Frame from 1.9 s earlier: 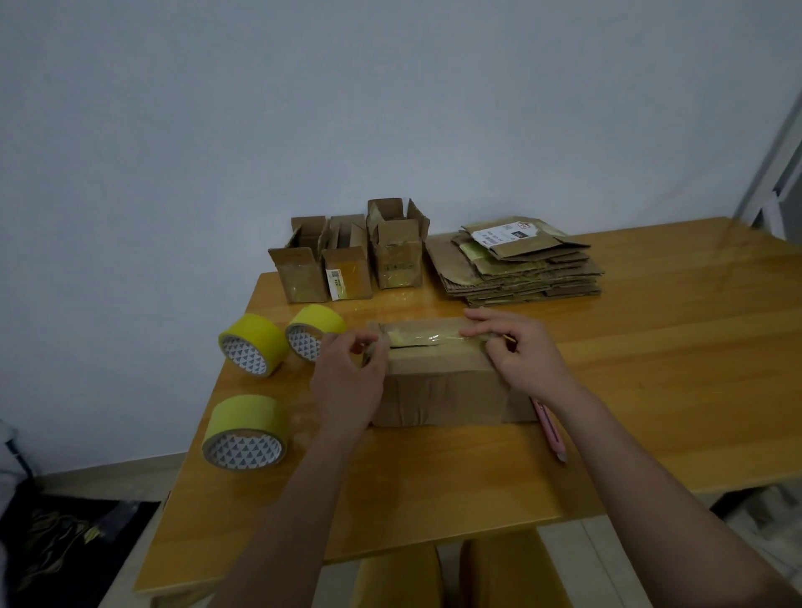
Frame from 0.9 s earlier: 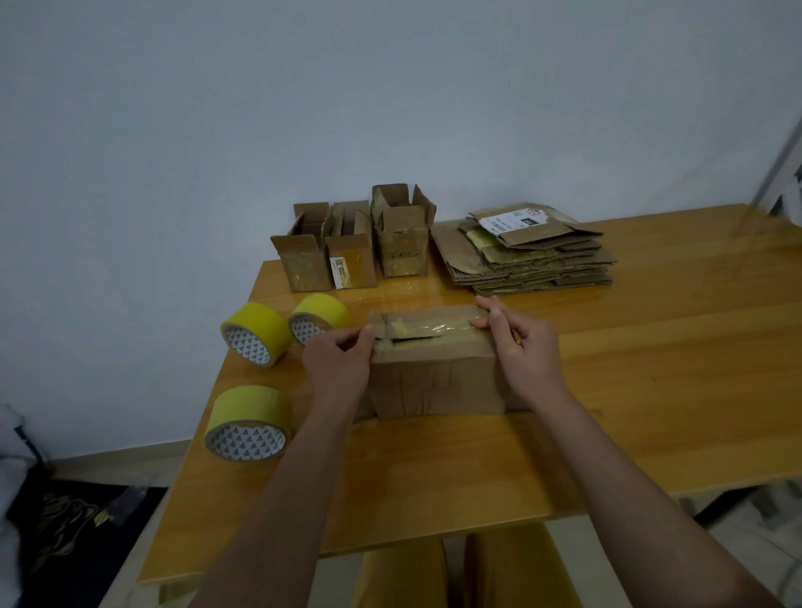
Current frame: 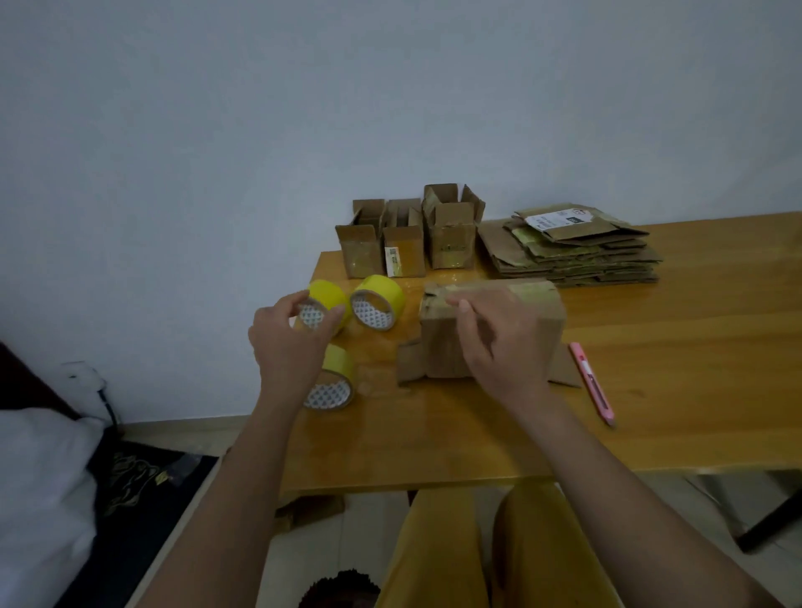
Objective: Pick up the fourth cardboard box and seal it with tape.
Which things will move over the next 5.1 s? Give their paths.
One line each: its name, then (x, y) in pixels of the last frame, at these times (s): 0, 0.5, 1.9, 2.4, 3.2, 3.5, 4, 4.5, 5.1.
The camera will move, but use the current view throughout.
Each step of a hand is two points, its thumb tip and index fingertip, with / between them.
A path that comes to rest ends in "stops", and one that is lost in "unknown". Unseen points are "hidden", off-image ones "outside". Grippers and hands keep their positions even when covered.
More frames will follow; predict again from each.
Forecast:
yellow tape roll: (330, 377) (330, 377) (302, 295) (412, 235) (441, 257) (454, 266) (459, 275) (464, 266) (463, 278)
left hand: (338, 306)/(307, 292) (345, 384)/(332, 389) (341, 309)/(339, 309) (437, 272)/(425, 252) (456, 291)/(455, 272) (456, 286)/(453, 269) (432, 260)/(428, 292) (437, 261)/(439, 249) (440, 287)/(443, 251)
right hand: (465, 298)/(448, 299) (392, 388)/(386, 387) (402, 308)/(396, 335) (497, 248)/(489, 275) (506, 271)/(511, 300) (506, 285)/(520, 311) (502, 292)/(515, 309) (509, 273)/(508, 300) (538, 263)/(526, 284)

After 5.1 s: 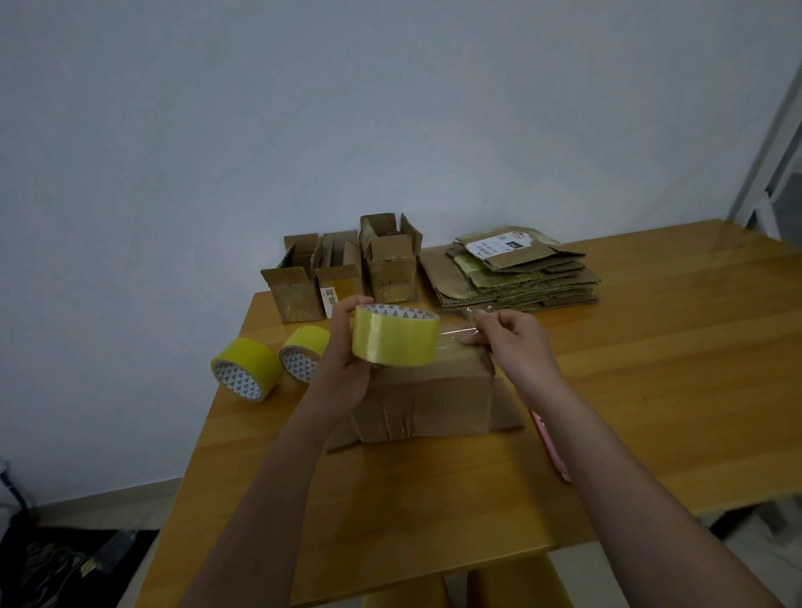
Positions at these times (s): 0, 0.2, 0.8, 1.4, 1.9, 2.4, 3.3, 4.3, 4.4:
yellow tape roll: (396, 335) (402, 325) (412, 304) (421, 310) (396, 307) (397, 310) (401, 319) (402, 315) (360, 319)
left hand: (373, 345)/(372, 305) (383, 329)/(381, 314) (398, 330)/(390, 319) (402, 334)/(400, 318) (371, 321)/(379, 311) (368, 316)/(376, 308) (371, 321)/(377, 308) (368, 324)/(366, 305) (335, 315)/(339, 298)
right hand: (476, 309)/(467, 332) (479, 313)/(473, 336) (481, 315)/(470, 335) (498, 331)/(497, 345) (495, 331)/(490, 347) (486, 339)/(489, 361) (477, 329)/(493, 342) (467, 360)/(453, 346) (469, 358)/(453, 346)

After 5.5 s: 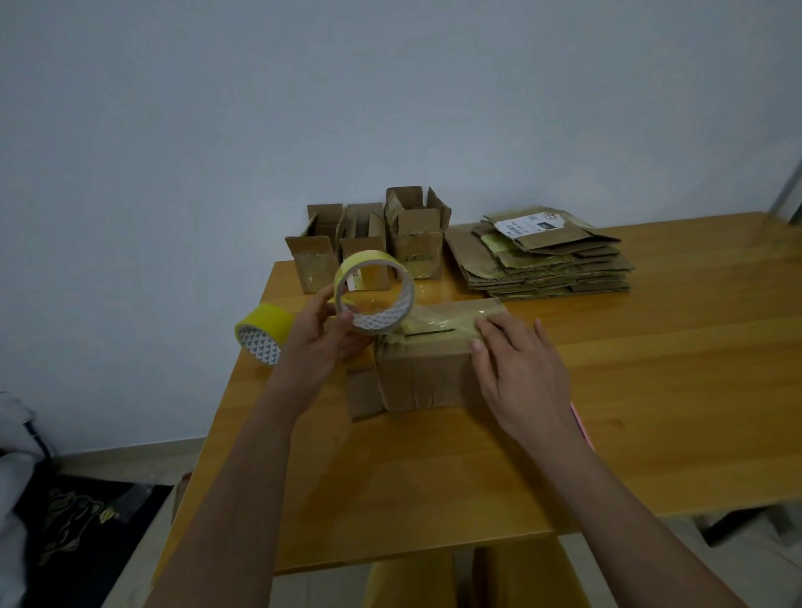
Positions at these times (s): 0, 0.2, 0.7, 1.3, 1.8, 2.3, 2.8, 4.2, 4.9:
yellow tape roll: (373, 292) (370, 298) (368, 301) (378, 299) (319, 317) (319, 338) (366, 396) (361, 348) (369, 340)
left hand: (350, 314)/(353, 290) (348, 319)/(345, 292) (351, 331)/(352, 308) (360, 325)/(361, 309) (298, 323)/(296, 301) (297, 355)/(298, 332) (350, 384)/(340, 351) (393, 293)/(393, 295) (409, 285)/(415, 281)
right hand: (478, 340)/(480, 324) (479, 339)/(482, 326) (444, 352)/(451, 320) (461, 349)/(459, 316) (463, 351)/(464, 314) (445, 341)/(455, 325) (477, 328)/(463, 321) (459, 336)/(476, 284) (450, 345)/(478, 281)

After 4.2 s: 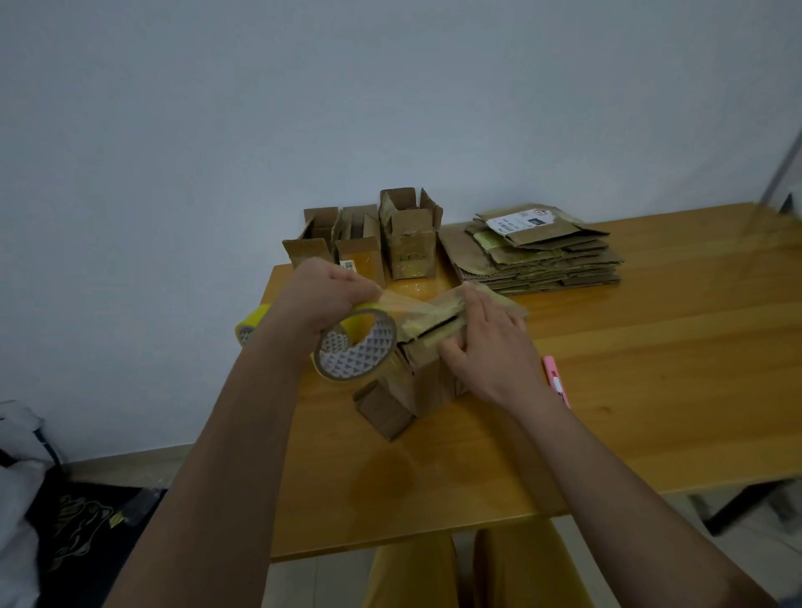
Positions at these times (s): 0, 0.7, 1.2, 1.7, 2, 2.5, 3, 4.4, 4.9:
cardboard box with shipping label: (439, 352) (440, 351) (433, 355) (430, 354) (427, 353) (427, 342) (448, 315) (440, 325) (440, 325)
yellow tape roll: (355, 342) (361, 332) (354, 344) (353, 421) (351, 423) (368, 408) (399, 398) stops
pink utility knife: (556, 382) (556, 382) (556, 382) (556, 382) (556, 382) (556, 382) (556, 382) (558, 399) (529, 333)
left hand: (384, 289)/(384, 290) (397, 280)/(402, 276) (385, 287)/(387, 284) (378, 354)/(377, 359) (370, 361)/(367, 363) (379, 349)/(373, 354) (402, 356)/(401, 355) stops
right hand: (449, 329)/(465, 279) (441, 337)/(467, 276) (436, 343)/(453, 289) (441, 335)/(445, 294) (439, 330)/(441, 293) (424, 322)/(423, 313) (409, 333)/(421, 313) (539, 396)/(573, 408) (499, 332)/(499, 329)

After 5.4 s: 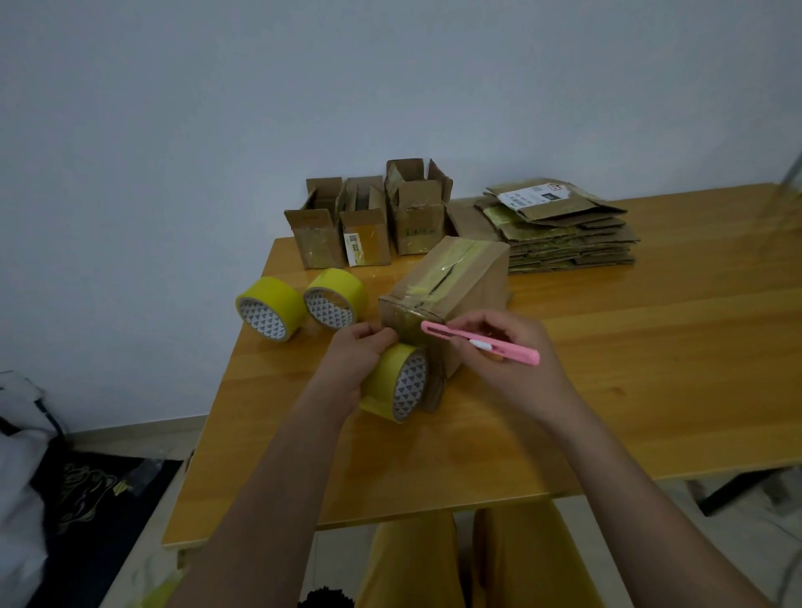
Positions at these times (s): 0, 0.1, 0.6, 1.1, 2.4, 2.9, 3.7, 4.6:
yellow tape roll: (395, 382) (394, 382) (392, 380) (397, 380) (337, 386) (283, 384) (301, 377) (301, 377)
pink utility knife: (480, 342) (472, 349) (523, 349) hidden (546, 365) stops
left hand: (398, 332)/(399, 337) (398, 332)/(399, 339) (402, 330)/(402, 336) (417, 346)/(408, 342) (342, 371)/(347, 342) (301, 387)/(293, 346) (338, 336)/(323, 298) (405, 267)/(371, 262)
right hand: (454, 342)/(447, 329) (445, 350)/(436, 335) (491, 353)/(491, 359) (510, 312)/(529, 310) (352, 345)/(363, 361) (338, 352)/(346, 374) (382, 331)/(382, 337) (506, 265)/(495, 297)

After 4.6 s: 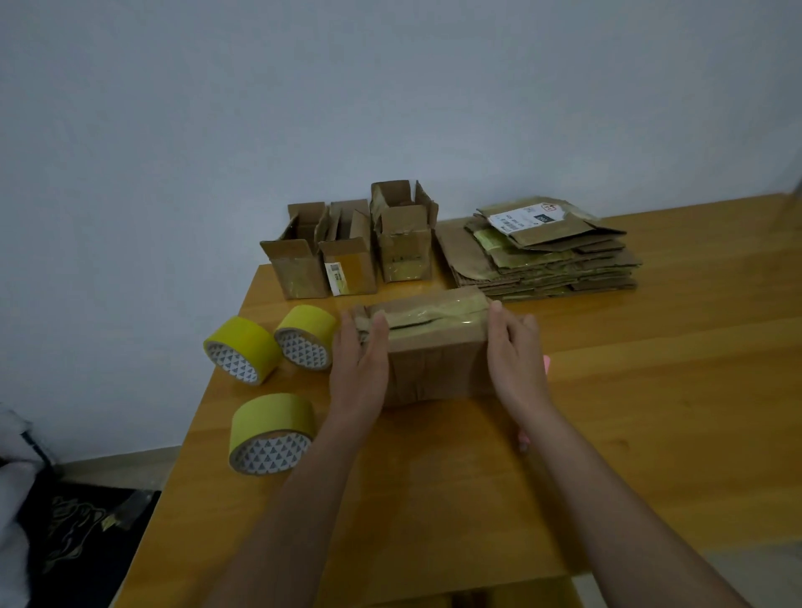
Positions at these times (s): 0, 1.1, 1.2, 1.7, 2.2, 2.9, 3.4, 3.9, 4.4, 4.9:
cardboard box with shipping label: (430, 346) (437, 354) (435, 353) (435, 353) (436, 349) (444, 326) (441, 349) (443, 371) (423, 320) (422, 285)
left hand: (380, 310)/(347, 302) (368, 305)/(360, 329) (359, 304)/(365, 331) (364, 315)/(386, 333) (365, 317)/(357, 297) (353, 352)/(353, 297) (362, 356)/(371, 343) (367, 333)/(348, 285) (436, 344)/(407, 307) (403, 277)/(388, 263)
right hand: (493, 304)/(482, 340) (466, 293)/(489, 324) (482, 287)/(496, 324) (487, 295)/(496, 338) (500, 303)/(495, 283) (525, 294)/(514, 269) (515, 339)/(517, 306) (528, 312)/(542, 284) (480, 315)/(482, 296) (458, 283)/(450, 275)

